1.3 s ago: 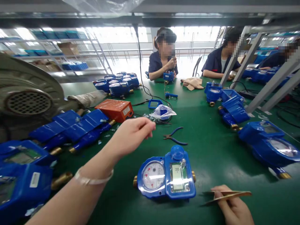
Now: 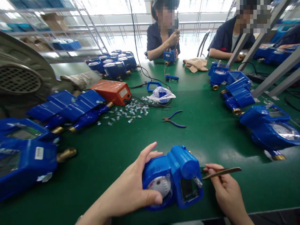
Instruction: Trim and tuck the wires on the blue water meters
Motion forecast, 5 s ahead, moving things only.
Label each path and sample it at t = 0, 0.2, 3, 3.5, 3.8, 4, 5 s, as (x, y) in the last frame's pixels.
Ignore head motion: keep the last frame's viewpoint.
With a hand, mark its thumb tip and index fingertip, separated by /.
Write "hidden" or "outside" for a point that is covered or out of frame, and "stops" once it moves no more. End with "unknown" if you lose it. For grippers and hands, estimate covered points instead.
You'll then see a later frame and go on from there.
blue water meter: (171, 179) (168, 178) hidden (215, 90) stops
blue water meter: (23, 166) (23, 166) outside hidden hidden hidden (146, 143)
brass tweezers: (222, 173) (220, 173) hidden (196, 158) (196, 146) (201, 141) (201, 141)
blue-handled cutting pliers: (173, 119) (173, 119) (173, 119) (173, 119) (173, 119) (173, 119) (195, 157)
left hand: (163, 198)/(154, 146) (153, 191)/(154, 141) (12, 203)/outside unknown

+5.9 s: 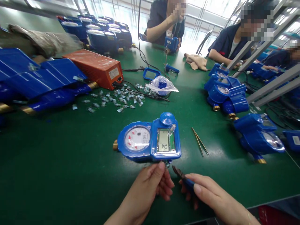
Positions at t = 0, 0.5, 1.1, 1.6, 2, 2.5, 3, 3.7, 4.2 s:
blue water meter: (149, 140) (149, 140) (148, 140) (148, 142) (151, 142) (152, 143) (155, 144) (155, 146) (157, 144)
blue-handled cutting pliers: (186, 180) (182, 177) (181, 179) (181, 180) (179, 187) (175, 192) (172, 190) (176, 195) (173, 196)
small pale blue wire seal tag: (167, 165) (166, 165) (163, 164) (160, 167) (158, 170) hidden hidden hidden hidden
left hand: (165, 163)/(171, 179) (163, 161)/(168, 171) (171, 164)/(170, 167) (168, 168)/(171, 176) (164, 171)/(168, 174) (162, 172)/(163, 172) (162, 175)/(166, 172) (161, 176)/(164, 179) (161, 177)/(164, 175)
right hand: (195, 186)/(182, 179) (189, 182)/(179, 180) (187, 186)/(176, 186) (188, 185)/(177, 187) (187, 190)/(177, 193) (182, 194)/(170, 205) (177, 194)/(176, 215) (174, 205)/(176, 210) (167, 213)/(174, 213)

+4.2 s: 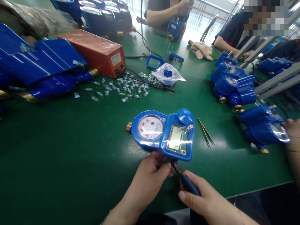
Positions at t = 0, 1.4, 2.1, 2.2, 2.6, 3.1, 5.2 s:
blue-handled cutting pliers: (185, 179) (211, 127) (199, 160) (198, 158) (195, 158) (197, 178) (208, 169)
left hand: (171, 163)/(174, 161) (161, 147)/(140, 118) (160, 147)/(162, 122) (159, 150)/(157, 125) (180, 185)/(176, 168) (180, 172)/(182, 165) (167, 176)/(170, 199)
right hand: (179, 195)/(183, 195) (201, 133)/(196, 130) (191, 168)/(184, 159) (186, 169)/(183, 160) (177, 172)/(182, 156) (180, 183)/(183, 171) (193, 181)/(193, 164)

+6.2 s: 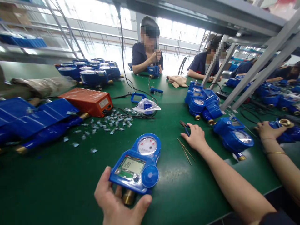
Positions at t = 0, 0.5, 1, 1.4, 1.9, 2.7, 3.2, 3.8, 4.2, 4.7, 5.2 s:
blue water meter: (138, 164) (152, 159) (156, 163) (155, 164) (161, 164) stops
brass tweezers: (186, 151) (185, 153) (186, 200) (189, 210) (187, 211) (184, 208) (181, 213) (183, 190) (182, 190) (181, 207) (178, 206)
left hand: (147, 184)/(109, 170) (147, 182)/(130, 149) (134, 192)/(136, 193) (134, 184)/(135, 174) (147, 192)/(141, 189) (161, 206)/(168, 192) (157, 199)/(167, 189) (157, 189)/(169, 188) (157, 188)/(168, 187) (155, 187)/(166, 189) (157, 188)/(166, 193)
right hand: (183, 134)/(188, 125) (191, 156)/(188, 155) (179, 202)/(180, 199) (182, 203)/(185, 201) (178, 205)/(177, 202) (177, 205)/(171, 200) (174, 206)/(167, 199) (176, 193)/(173, 197) (176, 194)/(172, 193) (173, 202)/(167, 195) (171, 203)/(167, 203)

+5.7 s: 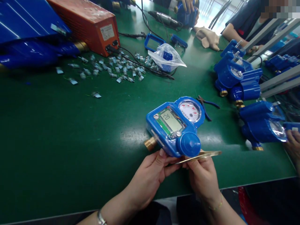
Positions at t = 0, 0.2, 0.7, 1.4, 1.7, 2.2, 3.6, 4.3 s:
blue water meter: (175, 126) (176, 126) (174, 126) (170, 128) (168, 129) (167, 133) (168, 130) (167, 129)
brass tweezers: (198, 157) (198, 158) (248, 144) (220, 138) (222, 143) (218, 145) (210, 134) (209, 129)
left hand: (168, 150)/(182, 153) (167, 149)/(180, 152) (167, 152)/(177, 158) (141, 143)/(143, 149) (141, 146)/(147, 153) (163, 161)/(168, 166) (180, 153)/(188, 161) (179, 152)/(193, 160)
right hand: (185, 157)/(183, 161) (185, 160)/(182, 161) (228, 136)/(224, 135) (204, 137)/(197, 139) (199, 143)/(194, 145) (196, 147)/(189, 151) (193, 142)/(188, 148) (194, 139)/(189, 145)

